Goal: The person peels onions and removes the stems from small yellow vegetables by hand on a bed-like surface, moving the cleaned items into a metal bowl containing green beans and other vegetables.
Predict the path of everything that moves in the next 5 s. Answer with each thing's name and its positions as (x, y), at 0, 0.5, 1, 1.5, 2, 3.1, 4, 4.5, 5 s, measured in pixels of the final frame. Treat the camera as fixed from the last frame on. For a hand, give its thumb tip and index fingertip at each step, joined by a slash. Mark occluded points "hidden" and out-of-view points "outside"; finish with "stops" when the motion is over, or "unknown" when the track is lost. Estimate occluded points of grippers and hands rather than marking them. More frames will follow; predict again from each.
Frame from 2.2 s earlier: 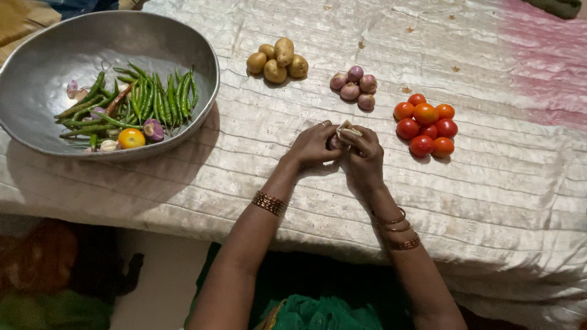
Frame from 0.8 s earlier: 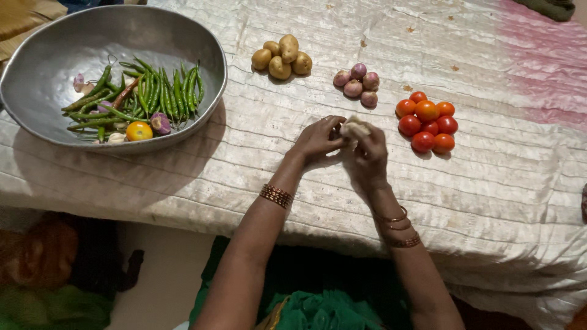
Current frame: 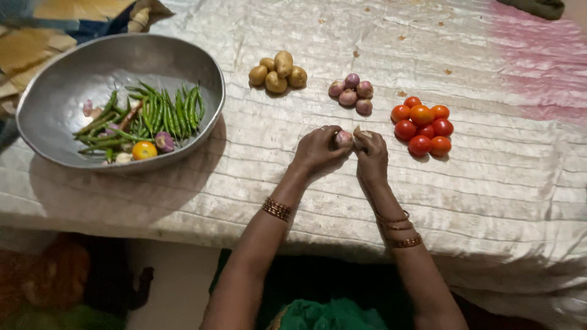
pale pink onion: (344, 139) (343, 117) (341, 104) (336, 101) (336, 102) (340, 96) stops
purple onion: (164, 141) (164, 141) (164, 141) (164, 141) (164, 141) (164, 141) hidden hidden (332, 139)
left hand: (351, 148)/(341, 136) (332, 112)/(328, 98) (346, 116)/(344, 93) (345, 114)/(331, 91) (342, 114)/(324, 88) (342, 173)/(336, 149) (190, 117)/(186, 116) (187, 76)/(178, 85) (331, 141)/(326, 124)
right hand: (355, 147)/(355, 134) (356, 149)/(352, 138) (355, 151)/(351, 140) (354, 151)/(350, 141) (356, 153)/(358, 129) (357, 143)/(356, 135) (363, 149)/(357, 136) (356, 145)/(358, 133) (372, 149)/(370, 136)

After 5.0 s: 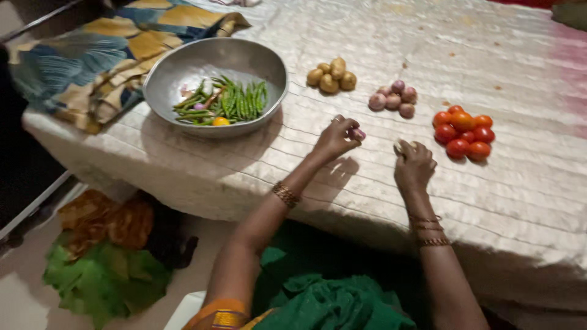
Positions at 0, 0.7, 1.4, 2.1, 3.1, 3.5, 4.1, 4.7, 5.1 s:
purple onion: (357, 135) (366, 146) (366, 146) hidden (366, 144) (370, 144) (368, 143) (378, 145) (378, 151)
small white cloth: (400, 148) (386, 146) (376, 146) (370, 148) (375, 148) (385, 150) (375, 145) (385, 147) (383, 147)
left hand: (360, 143)/(357, 127) (371, 161)/(365, 144) (368, 161)/(364, 141) (367, 162)/(363, 144) (368, 159)/(363, 142) (373, 156)/(364, 142) (369, 161)/(364, 138) (377, 160)/(378, 140) (382, 160)/(370, 139)
right hand: (401, 156)/(400, 143) (379, 159)/(383, 144) (371, 159)/(370, 144) (369, 161)/(367, 146) (370, 161)/(370, 146) (377, 158)/(378, 145) (369, 160)/(371, 141) (383, 156)/(386, 142) (375, 165)/(381, 146)

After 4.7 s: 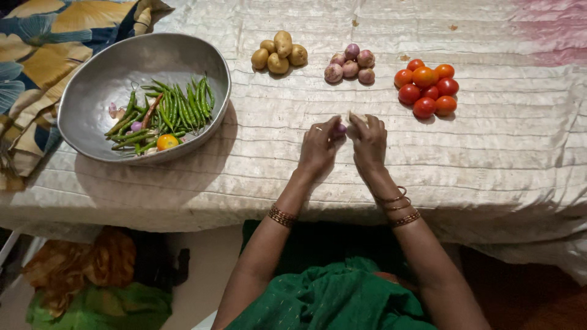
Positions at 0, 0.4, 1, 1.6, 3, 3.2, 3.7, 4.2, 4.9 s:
small white cloth: (349, 120) (347, 125) (359, 124) hidden (353, 122) (340, 126) (349, 128) (336, 130) (345, 127)
left hand: (343, 139)/(340, 116) (349, 138)/(332, 116) (347, 142)/(334, 126) (349, 133)/(343, 121) (342, 144)/(336, 134) (338, 146)/(332, 136) (340, 139)/(329, 125) (335, 150)/(324, 129) (338, 148)/(326, 132)
right hand: (350, 130)/(350, 114) (342, 145)/(344, 124) (352, 135)/(349, 119) (352, 134)/(351, 129) (356, 135)/(349, 117) (340, 141)/(337, 122) (355, 134)/(353, 120) (335, 142)/(330, 125) (334, 141)/(340, 128)

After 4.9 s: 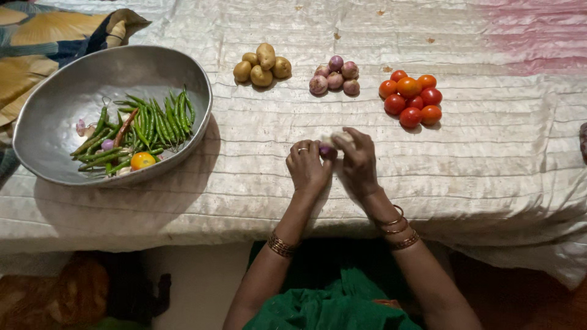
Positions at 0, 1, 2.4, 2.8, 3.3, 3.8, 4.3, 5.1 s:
small white cloth: (338, 138) (342, 138) (323, 139) (330, 142) (322, 143) (335, 141) (330, 144) (330, 151)
left hand: (330, 159)/(317, 144) (322, 159)/(318, 132) (326, 158)/(316, 139) (323, 159)/(320, 138) (325, 163)/(322, 147) (326, 164)/(325, 139) (322, 163)/(321, 136) (333, 164)/(328, 154)
right hand: (328, 153)/(334, 139) (337, 146)/(342, 137) (327, 153)/(322, 138) (330, 153)/(328, 141) (324, 158)/(321, 142) (336, 153)/(334, 138) (327, 159)/(328, 142) (331, 165)/(331, 148)

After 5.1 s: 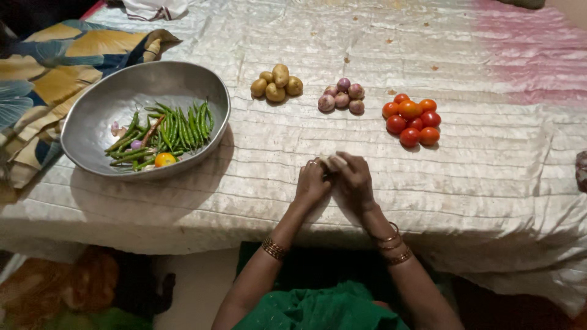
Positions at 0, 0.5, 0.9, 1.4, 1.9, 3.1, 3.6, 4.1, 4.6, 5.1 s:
purple onion: (333, 171) (336, 174) (335, 165) (328, 169) (330, 171) (325, 158) (329, 156) (331, 158) stops
small white cloth: (332, 161) (335, 161) (340, 155) (332, 158) (339, 160) (336, 167) (353, 156) (348, 154) (331, 158) (350, 168)
left hand: (335, 175)/(332, 167) (338, 183)/(336, 169) (336, 169)/(332, 160) (334, 179)/(324, 160) (332, 181)/(328, 157) (331, 167)/(327, 153) (337, 164)/(326, 150) (339, 168)/(330, 150) stops
right hand: (332, 174)/(332, 158) (343, 173)/(337, 157) (344, 164)/(344, 151) (336, 172)/(331, 153) (346, 169)/(342, 155) (342, 169)/(338, 167) (358, 164)/(364, 143) (353, 161)/(352, 150) (329, 175)/(326, 163) (351, 167)/(349, 163)

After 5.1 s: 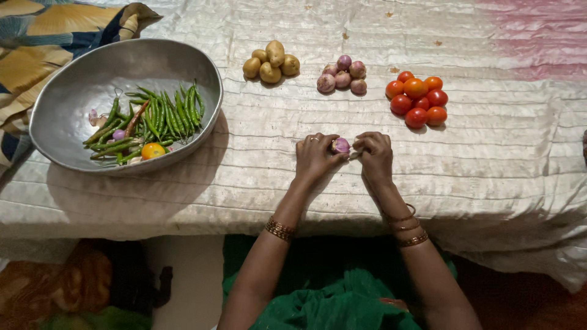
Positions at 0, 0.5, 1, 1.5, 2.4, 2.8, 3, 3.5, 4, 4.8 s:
small white cloth: (356, 153) (357, 151) (358, 150) (357, 148) (355, 150) (336, 153) (348, 150) (336, 139) (349, 139) (344, 147)
left hand: (348, 158)/(337, 139) (352, 161)/(339, 140) (353, 161)/(340, 141) (353, 159)/(340, 140) (346, 156)/(333, 137) (345, 159)/(331, 135) (342, 153)/(332, 135) (336, 157)/(331, 136) (343, 157)/(332, 136) (346, 157)/(333, 137)
right hand: (357, 152)/(356, 148) (366, 151)/(356, 147) (365, 148)/(357, 145) (366, 146)/(356, 143) (360, 147)/(357, 139) (335, 159)/(332, 146) (350, 148)/(347, 146) (332, 161)/(329, 146) (348, 147)/(348, 139) (336, 158)/(342, 155)

